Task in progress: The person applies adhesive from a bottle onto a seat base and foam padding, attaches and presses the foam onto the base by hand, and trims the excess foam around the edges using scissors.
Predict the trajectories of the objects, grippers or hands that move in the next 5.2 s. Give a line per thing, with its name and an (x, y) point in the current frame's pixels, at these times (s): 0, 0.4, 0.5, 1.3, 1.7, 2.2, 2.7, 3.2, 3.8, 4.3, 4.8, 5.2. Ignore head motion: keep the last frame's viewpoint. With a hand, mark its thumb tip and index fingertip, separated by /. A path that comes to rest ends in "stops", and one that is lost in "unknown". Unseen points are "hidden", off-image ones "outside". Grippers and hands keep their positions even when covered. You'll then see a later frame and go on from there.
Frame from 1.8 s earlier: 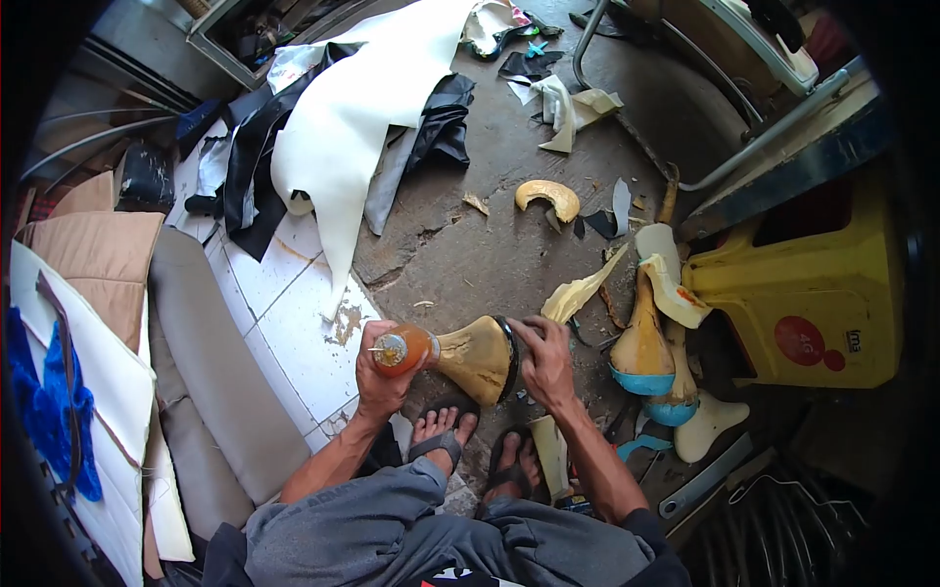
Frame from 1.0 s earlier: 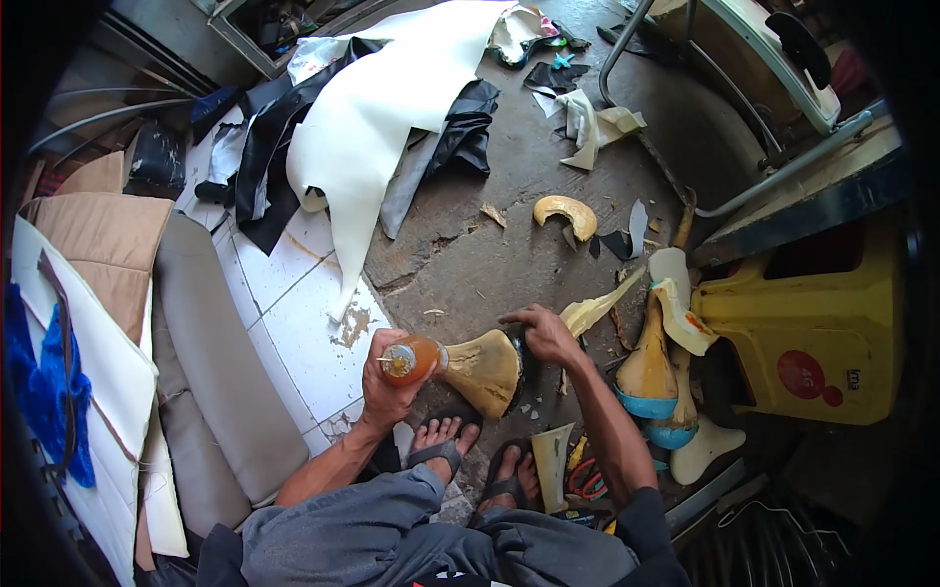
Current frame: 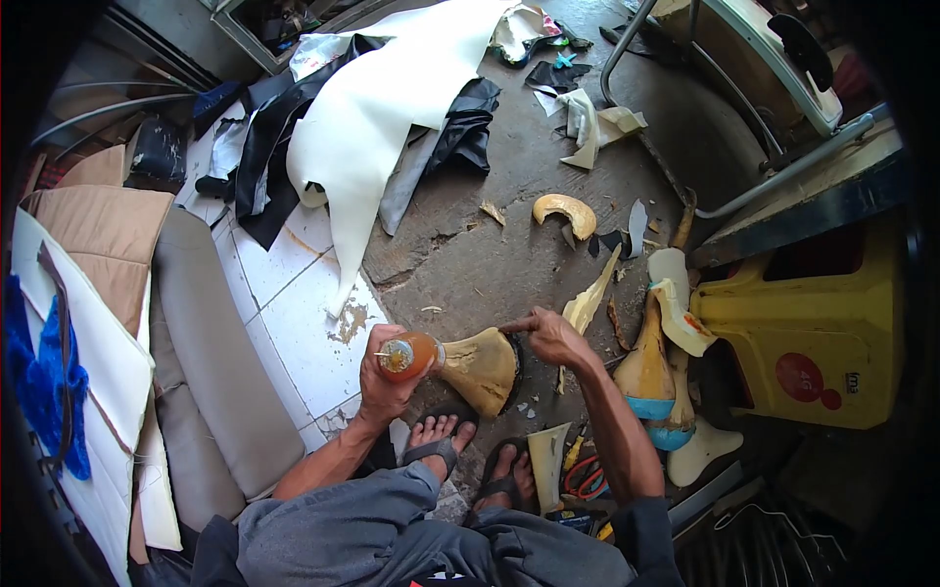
bottle of orange adhesive: (407, 355) (409, 354) (408, 355) (409, 356) (410, 355) (419, 357) (402, 328) (415, 338) stops
tan bicycle seat with black rim: (480, 368) (484, 371) (482, 369) (484, 367) (484, 372) (449, 390) (482, 384) (502, 375) (497, 359) (492, 353) stops
left hand: (432, 364)/(409, 338) (433, 363)/(410, 337) (432, 363)/(408, 337) (433, 365)/(410, 338) (436, 364)/(412, 338) (437, 366)/(420, 342) (426, 334)/(404, 313) (438, 344)/(411, 319) (427, 336)/(402, 312) (428, 335)/(400, 312) (429, 336)/(403, 313) (434, 340)/(407, 318)
right hand: (535, 340)/(505, 327) (542, 338)/(514, 325) (532, 332)/(507, 316) (507, 298)/(502, 327) (526, 373)/(522, 365) (458, 393)/(433, 348) (531, 419)/(532, 385) (518, 395)/(556, 345) (521, 371)/(529, 315) (516, 396)/(487, 361) (499, 397)/(485, 350) (495, 385)/(498, 333)

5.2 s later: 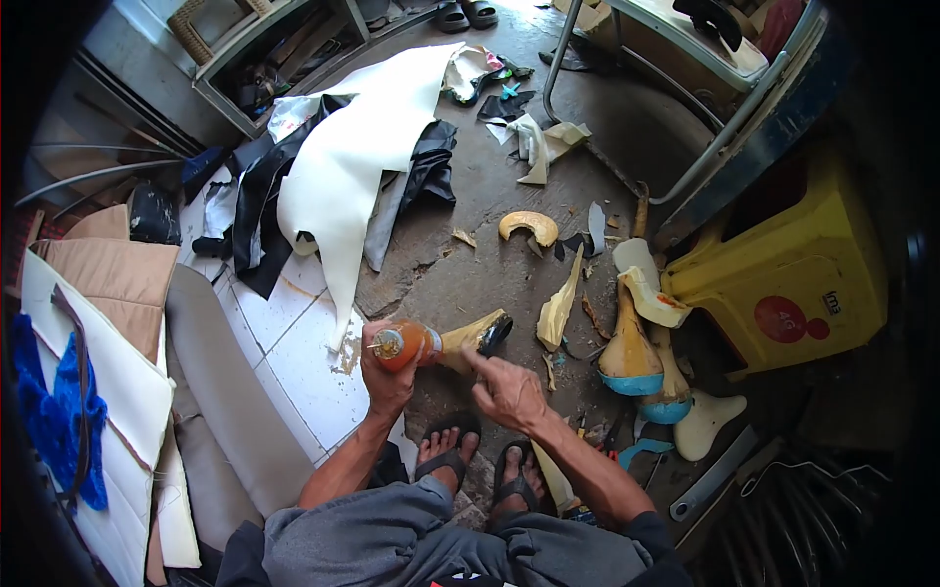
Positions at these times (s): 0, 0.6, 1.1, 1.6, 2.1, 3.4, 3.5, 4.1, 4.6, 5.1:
bottle of orange adhesive: (399, 345) (399, 343) (398, 341) (397, 340) (396, 341) (429, 374) (440, 370) (507, 368) (453, 288) (456, 299)
tan bicycle seat with black rim: (470, 339) (472, 340) (473, 340) (473, 338) (472, 343) (514, 399) (506, 409) stops
long tapered yellow foam piece: (560, 305) (560, 305) (560, 305) (560, 305) (560, 305) (560, 305) (560, 305) (560, 305) (560, 305) (576, 352)
right hand: (484, 381)/(478, 333) (492, 401)/(471, 360) (502, 389)/(484, 345) (491, 393)/(473, 347) (488, 411)/(465, 375) (568, 401)/(590, 380) (579, 402)/(600, 378) (553, 410)/(552, 365) (552, 392)/(587, 349) (576, 382)/(619, 358)

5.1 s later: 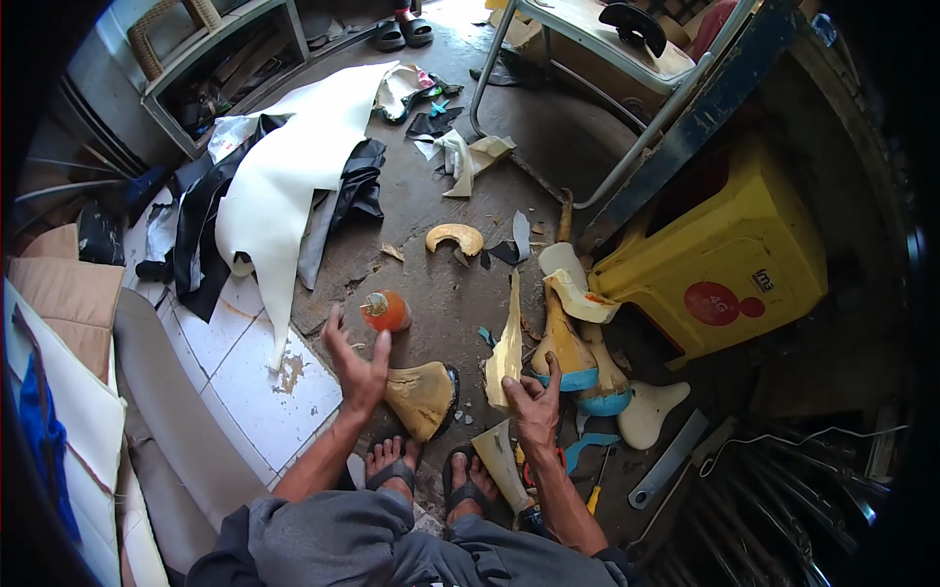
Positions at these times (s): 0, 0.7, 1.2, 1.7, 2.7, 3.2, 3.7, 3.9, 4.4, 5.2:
long tapered yellow foam piece: (507, 354) (451, 412) (452, 417) (440, 386) (443, 367) (432, 367) (421, 364) (422, 368) (431, 373) (482, 403)
left hand: (389, 337)/(338, 308) (470, 398)/(471, 369) (466, 385)/(476, 363) (434, 342)/(460, 340) (438, 332)/(464, 340) (438, 326)/(463, 343) (431, 320)/(457, 334) (435, 321)/(462, 336) (440, 329)/(464, 339) (486, 360)/(508, 360)
right hand: (508, 381)/(550, 356) (507, 377)/(510, 335) (502, 388)/(489, 355) (480, 429)/(457, 402) (465, 442)/(439, 395) (462, 449)/(433, 411) (462, 451)/(445, 406) (461, 446)/(435, 413) (478, 408)/(460, 359) (541, 374)/(542, 330)

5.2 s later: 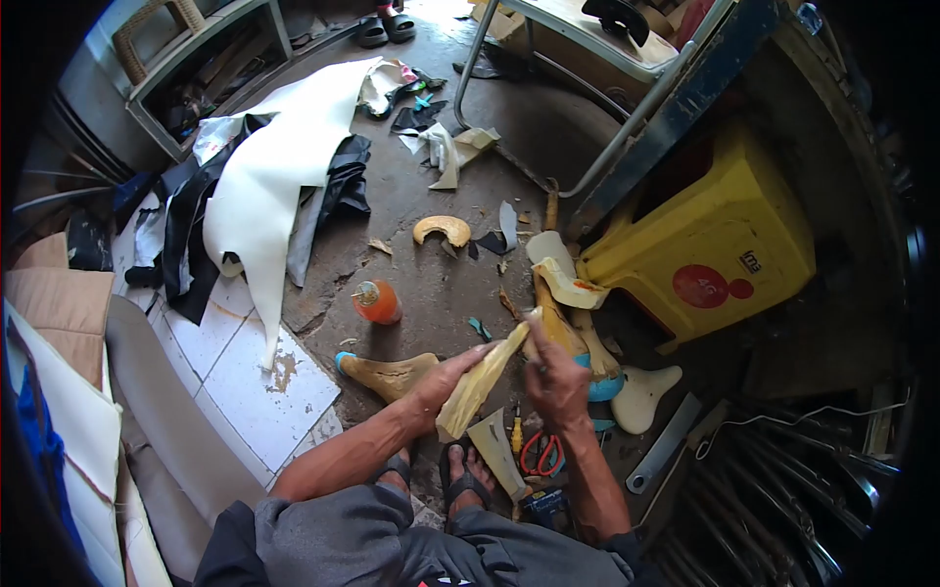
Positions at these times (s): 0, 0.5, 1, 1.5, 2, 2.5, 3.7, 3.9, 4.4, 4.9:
long tapered yellow foam piece: (477, 384) (527, 385) (516, 383) (517, 356) (490, 338) (481, 338) (474, 318) (472, 297) stops
flat beige foam sheet: (496, 449) (496, 449) (496, 449) (496, 449) (496, 449) (496, 449) (496, 449) (496, 449) (488, 449) (527, 428)
left hand: (478, 348)/(500, 348) (534, 354)/(544, 372) (525, 351)/(538, 368) (507, 325)/(530, 332) (481, 308)/(504, 320) (470, 308)/(492, 319) (452, 294)/(481, 303) (451, 280)/(467, 283) (471, 313)/(456, 305) (515, 392)/(500, 370)
right hand: (534, 360)/(533, 316) (577, 384)/(555, 348) (583, 377)/(563, 350) (517, 397)/(511, 352) (492, 426)/(481, 374) (495, 431)/(470, 392) (540, 409)/(561, 367) (524, 432)/(551, 397) (487, 455)/(520, 411) (521, 423)/(563, 388)

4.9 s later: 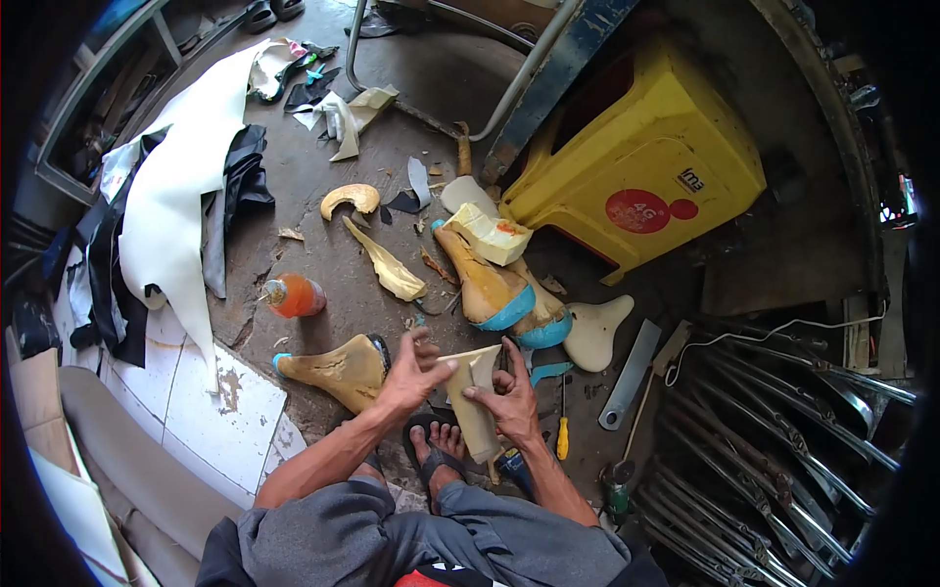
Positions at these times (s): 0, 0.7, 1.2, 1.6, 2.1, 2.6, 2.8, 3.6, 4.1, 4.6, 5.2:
flat beige foam sheet: (474, 395) (447, 346) (449, 361) (450, 360) (487, 361) (491, 364) (491, 364) (491, 364) (491, 364) (478, 358) (417, 353)
left hand: (452, 360)/(434, 338) (425, 318)/(424, 305) (421, 335)/(422, 319) (421, 333)/(425, 318) (389, 328)/(396, 337) (340, 322)/(356, 342) (329, 333)/(333, 337) (314, 348)/(313, 352) (314, 348)/(316, 351) (314, 349)/(316, 354) (334, 364)/(334, 366)
right hand: (468, 389)/(506, 343) (476, 402)/(508, 340) (476, 408)/(480, 399) (471, 393)/(491, 347) (492, 394)/(508, 358) (449, 419)/(446, 405) (414, 448)/(410, 444) (424, 432)/(424, 449) (424, 431)/(423, 448) (497, 385)/(501, 344) (419, 372)/(439, 341)

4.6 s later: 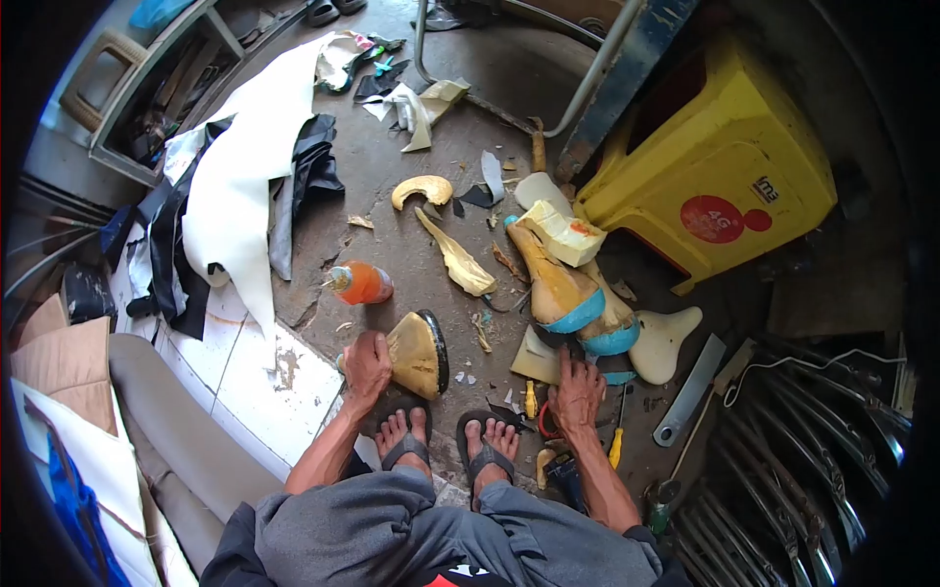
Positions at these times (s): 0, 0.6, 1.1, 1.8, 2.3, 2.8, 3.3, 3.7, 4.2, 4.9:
bottle of orange adhesive: (360, 282) (360, 282) (360, 282) (360, 282) (360, 282) (360, 282) (360, 282) (372, 270) (432, 308) (365, 273)
flat beige foam sheet: (542, 360) (477, 350) (481, 347) (504, 341) (487, 371) (481, 370) (488, 374) (411, 445) stops
left hand: (377, 337)/(379, 342) (395, 353)/(395, 355) (395, 353)/(394, 353) (400, 342)/(391, 326) (375, 311)/(333, 290) (444, 374)/(440, 351) (388, 337)/(359, 319) (392, 284)/(365, 265) (422, 316)/(407, 303) (386, 277)/(357, 266)
right hand: (558, 388)/(566, 347) (480, 369)/(504, 339) (498, 357)/(526, 337) (535, 336)/(559, 310) (522, 367)/(532, 335) (506, 359)/(522, 326) (529, 358)/(546, 330) (525, 359)/(540, 327) (455, 344)/(471, 285) (510, 371)/(525, 345)

